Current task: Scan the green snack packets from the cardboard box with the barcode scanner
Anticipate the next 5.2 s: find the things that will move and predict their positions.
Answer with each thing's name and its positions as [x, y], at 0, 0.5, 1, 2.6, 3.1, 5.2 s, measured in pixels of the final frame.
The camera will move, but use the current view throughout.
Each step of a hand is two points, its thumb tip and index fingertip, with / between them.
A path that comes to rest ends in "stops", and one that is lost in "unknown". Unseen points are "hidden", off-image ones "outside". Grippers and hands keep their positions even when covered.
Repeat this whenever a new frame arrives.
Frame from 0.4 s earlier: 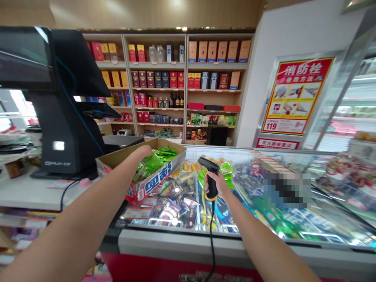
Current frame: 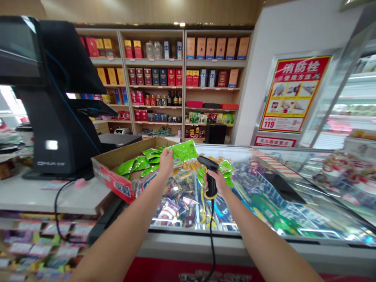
black and yellow barcode scanner: [211, 174] [206, 179] [206, 181] [215, 168] [216, 168] [224, 163]
green snack packet: [183, 151] [186, 160] [186, 160] hidden hidden hidden
left hand: [174, 149]/[174, 149] [179, 156]/[178, 158] [180, 156]/[180, 158] [157, 161]/[155, 157] [157, 148]/[157, 148] [187, 164]/[187, 164]
right hand: [207, 171]/[205, 172] [200, 179]/[201, 182] [199, 179]/[202, 185] [211, 163]/[211, 166] [211, 166]/[211, 173] [221, 159]/[219, 162]

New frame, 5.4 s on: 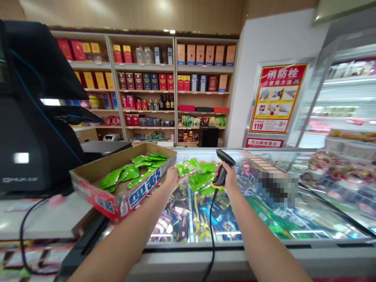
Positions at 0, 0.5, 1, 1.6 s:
black and yellow barcode scanner: [223, 166] [218, 168] [212, 171] [210, 173]
left hand: [181, 168]/[179, 165] [185, 157]/[184, 157] [158, 156]/[157, 156] [164, 142]/[164, 142]
right hand: [222, 161]/[220, 165] [215, 164]/[214, 167] [208, 168]/[207, 173] [206, 169]/[206, 175]

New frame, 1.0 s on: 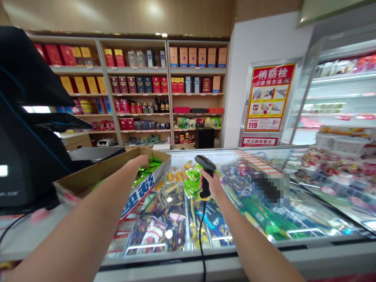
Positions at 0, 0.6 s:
left hand: [152, 160]/[150, 160] [157, 147]/[157, 146]

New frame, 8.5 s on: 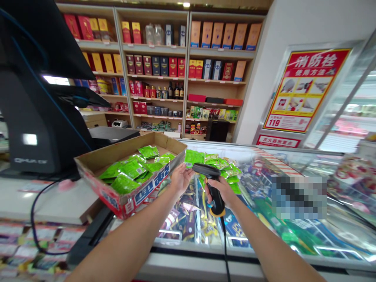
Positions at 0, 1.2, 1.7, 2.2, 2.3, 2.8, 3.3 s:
black and yellow barcode scanner: [213, 183] [233, 168] [229, 169] [226, 170] [225, 170] [219, 177] [216, 179]
green snack packet: [194, 157] [204, 157] [193, 155] stops
green snack packet: hidden hidden hidden hidden [162, 152] [184, 159] [185, 162]
left hand: [187, 162]/[187, 164] [204, 158]/[204, 153] unknown
right hand: [207, 179]/[205, 184] [230, 163]/[228, 168] [225, 165]/[224, 170] [222, 166]/[221, 174] [221, 166]/[220, 174] [215, 173]/[212, 175] [210, 175]/[209, 181]

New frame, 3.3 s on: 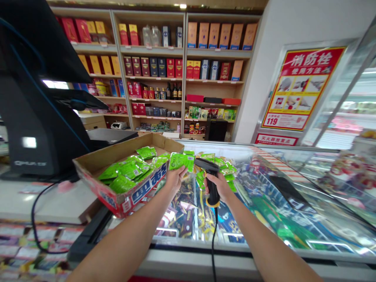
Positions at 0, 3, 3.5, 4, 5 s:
black and yellow barcode scanner: [211, 178] [219, 171] [218, 172] [215, 177] [214, 176]
green snack packet: hidden [153, 129] [183, 152] [186, 164] [185, 164]
left hand: [185, 167]/[180, 164] [153, 130]/[152, 128] [182, 154]/[175, 150] [185, 166]/[181, 163] [184, 165]/[179, 163]
right hand: [206, 174]/[205, 179] [214, 167]/[213, 170] [214, 169]/[212, 171] [208, 173]/[209, 180] [207, 173]/[208, 178]

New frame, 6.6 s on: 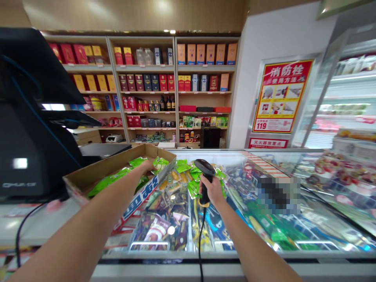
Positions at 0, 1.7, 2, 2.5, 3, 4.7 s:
black and yellow barcode scanner: [206, 178] [197, 192] [196, 193] [196, 192] [209, 176] [206, 178]
green snack packet: [159, 164] hidden [163, 184] [163, 184] [181, 176] hidden
right hand: [199, 175]/[201, 183] [192, 188]/[190, 190] [190, 189]/[189, 192] [190, 189]/[189, 193] [205, 172]/[205, 175] [201, 174]/[201, 179]

